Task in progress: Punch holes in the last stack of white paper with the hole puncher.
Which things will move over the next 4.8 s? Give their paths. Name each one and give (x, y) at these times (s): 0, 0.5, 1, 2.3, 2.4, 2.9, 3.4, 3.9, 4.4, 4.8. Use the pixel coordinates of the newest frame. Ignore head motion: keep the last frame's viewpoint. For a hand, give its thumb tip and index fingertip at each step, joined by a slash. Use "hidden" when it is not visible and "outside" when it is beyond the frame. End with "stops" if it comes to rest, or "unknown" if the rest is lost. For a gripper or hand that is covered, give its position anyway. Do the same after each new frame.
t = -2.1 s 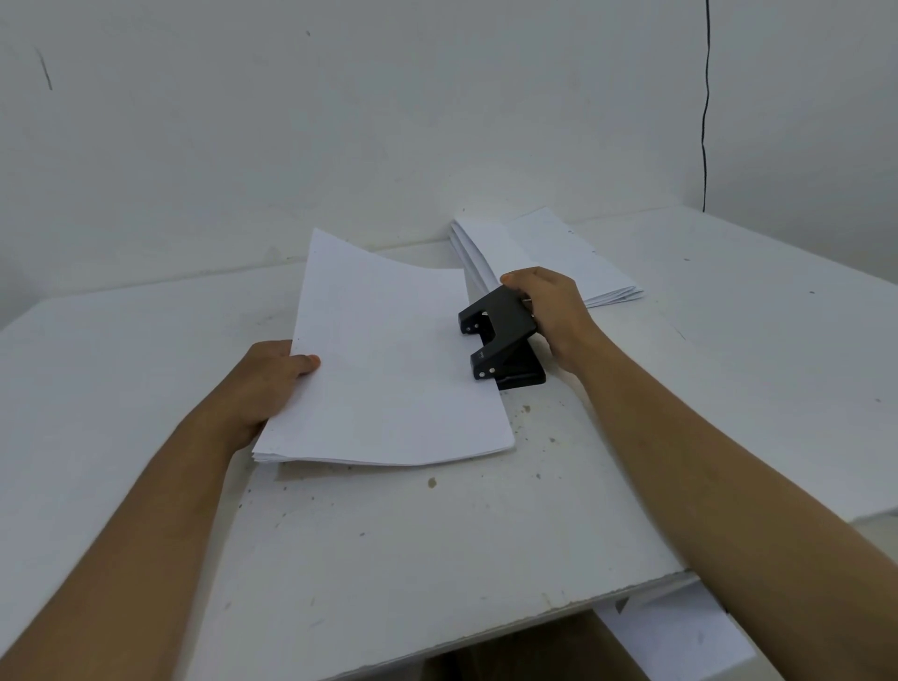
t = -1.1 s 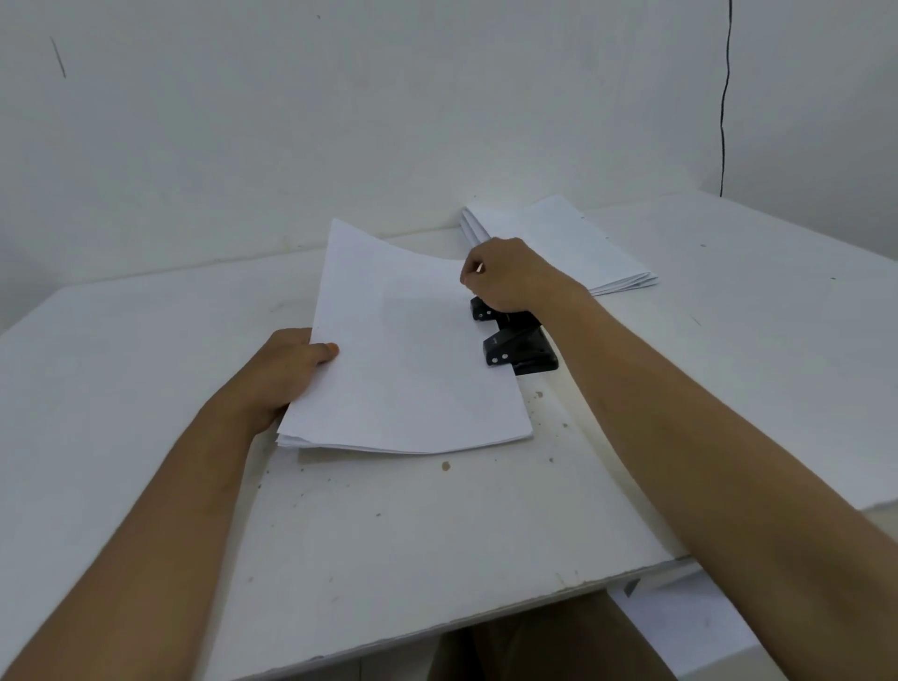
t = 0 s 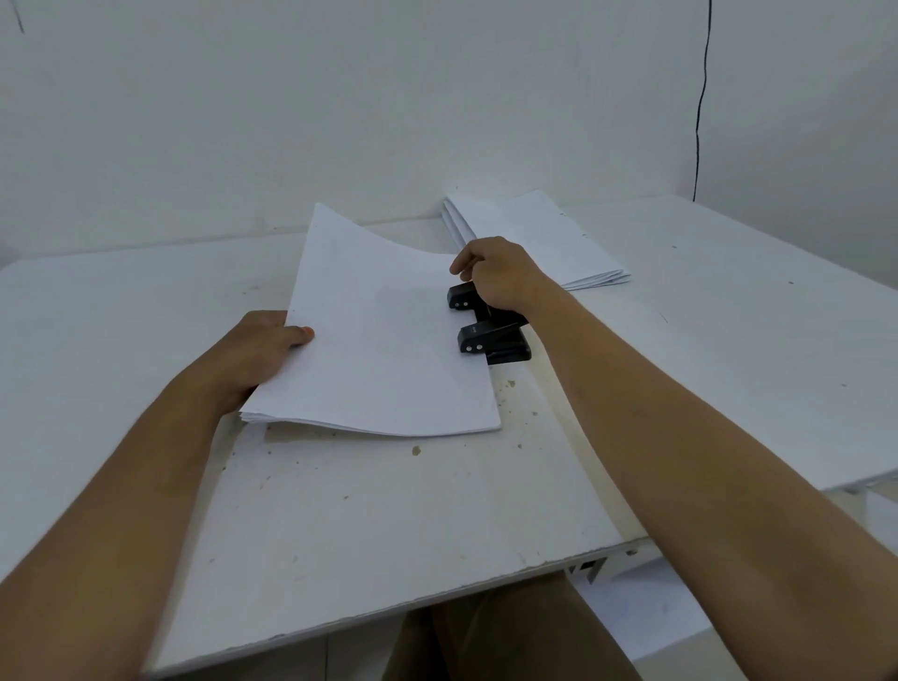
stack of white paper: (376, 330) (375, 332) (379, 335) (381, 336) (375, 333) (356, 323) (326, 284) (316, 248) (330, 212) (372, 159)
left hand: (310, 328)/(318, 333) (311, 330)/(317, 336) (312, 330)/(318, 335) (313, 318)/(324, 326) (306, 316)/(318, 324) (287, 308)/(298, 313) (244, 290)/(253, 284) (236, 269)/(245, 259) (242, 225)/(249, 216) (275, 181)/(288, 183)
right hand: (494, 269)/(457, 274) (498, 271)/(458, 275) (508, 290)/(481, 269) (488, 262)/(445, 261) (489, 263)/(448, 265) (475, 254)/(458, 260) (466, 236)/(461, 244) (435, 249)/(427, 279) (436, 242)/(439, 261) (469, 204)/(460, 215)

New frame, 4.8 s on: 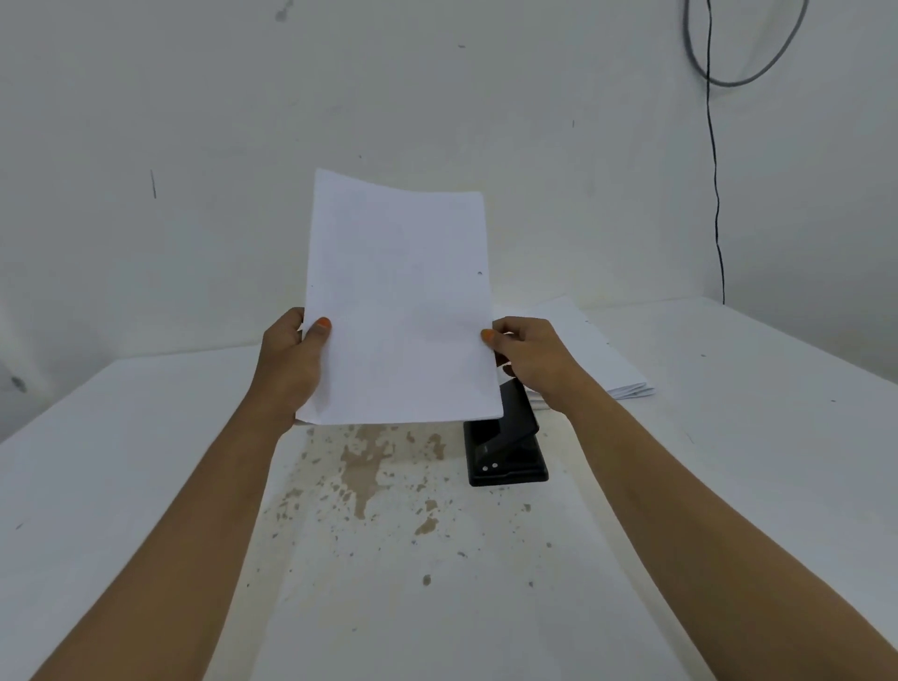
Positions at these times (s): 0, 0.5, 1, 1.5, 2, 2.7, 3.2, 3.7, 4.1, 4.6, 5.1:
stack of white paper: (400, 303) (449, 271) (515, 282) (557, 335) (554, 348) stops
black hole puncher: (505, 438) (505, 438) (505, 438) (505, 438) (505, 438) (505, 438) (505, 438) (506, 432) (499, 421) (441, 375) (452, 363)
left hand: (321, 317)/(332, 318) (383, 293)/(390, 290) (461, 329)/(465, 324) (496, 354)/(499, 351) (496, 351)/(503, 348) (493, 349)/(505, 362) (448, 347)/(477, 366) (519, 488)/(499, 392) (507, 465)/(484, 391) (463, 405)/(421, 356) (467, 392)/(442, 348)
right hand: (487, 331)/(479, 340) (521, 316)/(512, 311) (589, 309)/(580, 305) (625, 342)/(619, 334) (625, 349)/(626, 337) (623, 350)/(636, 343) (580, 328)/(582, 349) (512, 373)/(549, 414) (524, 358)/(523, 408) (530, 365)/(525, 380) (528, 368)/(519, 367)

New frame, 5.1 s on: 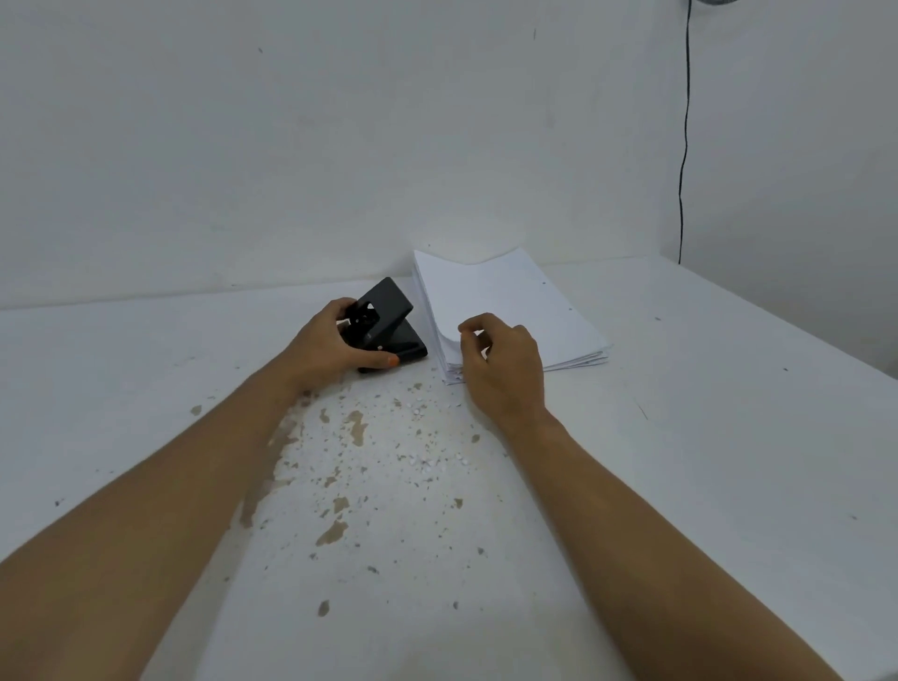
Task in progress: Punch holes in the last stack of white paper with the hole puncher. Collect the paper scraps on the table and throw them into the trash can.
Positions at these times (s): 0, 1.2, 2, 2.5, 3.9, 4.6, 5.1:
small white paper scraps: (428, 458) (428, 458) (428, 458) (428, 458) (335, 416) stops
left hand: (397, 361)/(370, 306) (375, 360)/(350, 322) (323, 345)/(340, 351) (322, 346)/(343, 359) (310, 364)/(371, 351) stops
right hand: (470, 333)/(459, 330) (479, 340)/(470, 339) (456, 404)/(455, 404) (442, 402)/(445, 399) (413, 369)/(415, 374) (409, 391)/(423, 403) (400, 365)/(409, 378)

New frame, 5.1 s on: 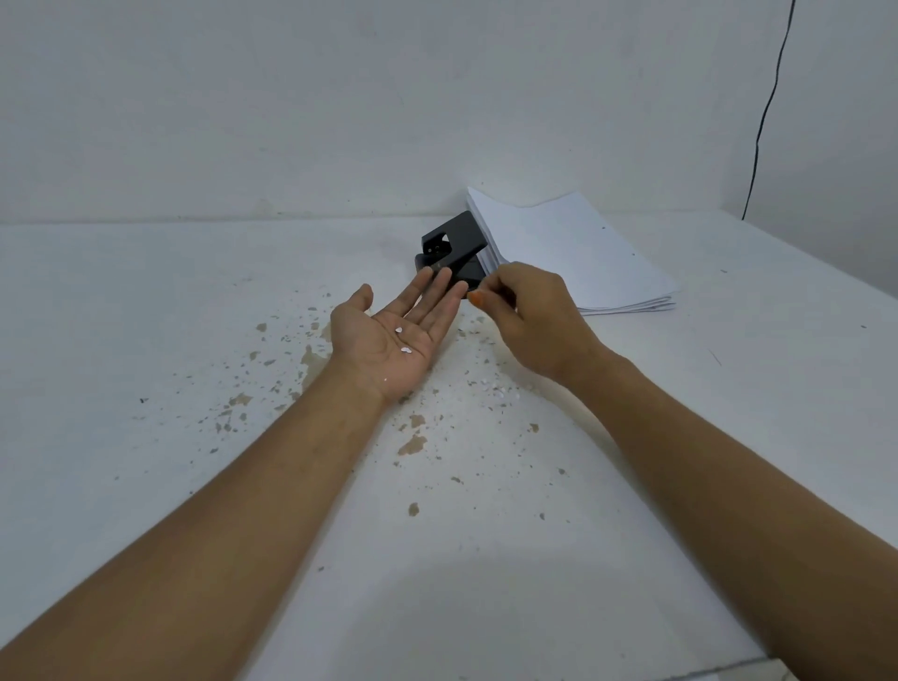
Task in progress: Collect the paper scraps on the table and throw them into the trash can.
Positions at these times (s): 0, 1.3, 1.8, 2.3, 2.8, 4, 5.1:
left hand: (378, 282)/(443, 276) (378, 288)/(438, 275) (377, 286)/(438, 274) (377, 286)/(440, 276) (411, 296)/(476, 294) (375, 289)/(431, 274) (406, 290)/(470, 289)
right hand: (474, 291)/(482, 306) (478, 286)/(479, 293) (468, 321)/(476, 323) (487, 279)/(486, 291) (423, 316)/(426, 306) (455, 314)/(456, 318) (438, 314)/(422, 305)

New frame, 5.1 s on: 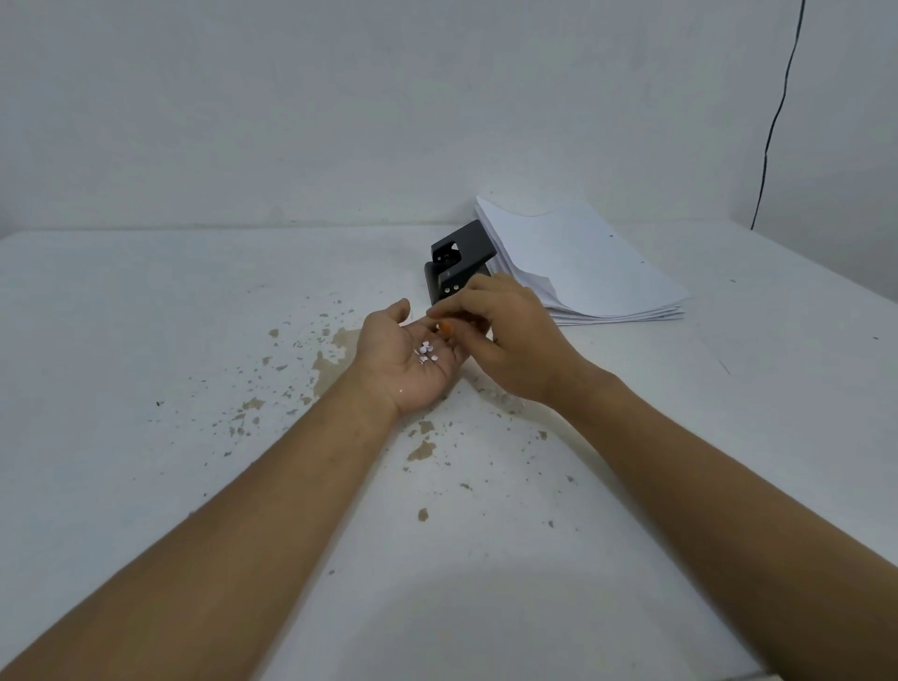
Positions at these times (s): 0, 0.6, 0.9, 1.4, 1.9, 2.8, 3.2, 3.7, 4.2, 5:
small white paper scraps: (425, 351) (413, 344) (411, 344) (404, 344) (409, 344) (400, 342) (428, 353) (427, 357) (410, 345) (416, 351)
left hand: (416, 298)/(479, 297) (444, 308)/(467, 288) (441, 329)/(465, 295) (411, 288)/(451, 282) (404, 295)/(455, 288) (383, 290)/(443, 283) (427, 302)/(480, 300) (430, 300)/(489, 299) (404, 297)/(460, 288) (411, 297)/(471, 297)
right hand: (448, 322)/(432, 312) (501, 284)/(499, 293) (502, 341)/(500, 343) (494, 343)/(496, 347) (486, 274)/(475, 270) (466, 314)/(475, 322) (446, 320)/(434, 311) (430, 345)/(447, 300) (523, 342)/(523, 348) (514, 383)/(524, 380)

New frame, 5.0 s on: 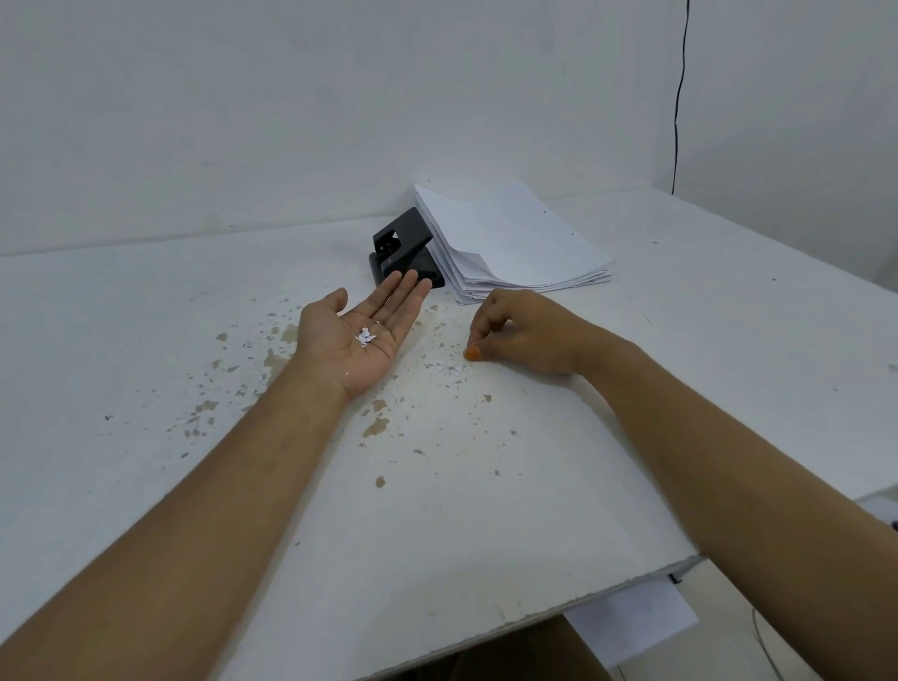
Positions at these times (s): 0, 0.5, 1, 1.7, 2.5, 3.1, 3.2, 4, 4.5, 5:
small white paper scraps: (365, 337) (374, 338) (400, 342) (350, 329) (373, 334) (386, 336) (372, 331) (349, 328) (378, 334) (385, 334)
left hand: (353, 286)/(411, 280) (364, 287)/(420, 279) (389, 289)/(451, 289) (332, 286)/(389, 272) (353, 283)/(416, 280) (372, 280)/(431, 284) (365, 275)/(415, 275) (332, 273)/(383, 269) (365, 276)/(421, 278) (370, 276)/(429, 280)
right hand: (460, 356)/(468, 352) (427, 305)/(429, 311) (409, 306)/(401, 304) (450, 351)/(449, 347) (432, 312)/(435, 317) (437, 280)/(427, 278) (443, 281)/(437, 285) (424, 362)/(427, 361) (429, 311)/(434, 318) (433, 296)/(437, 295)

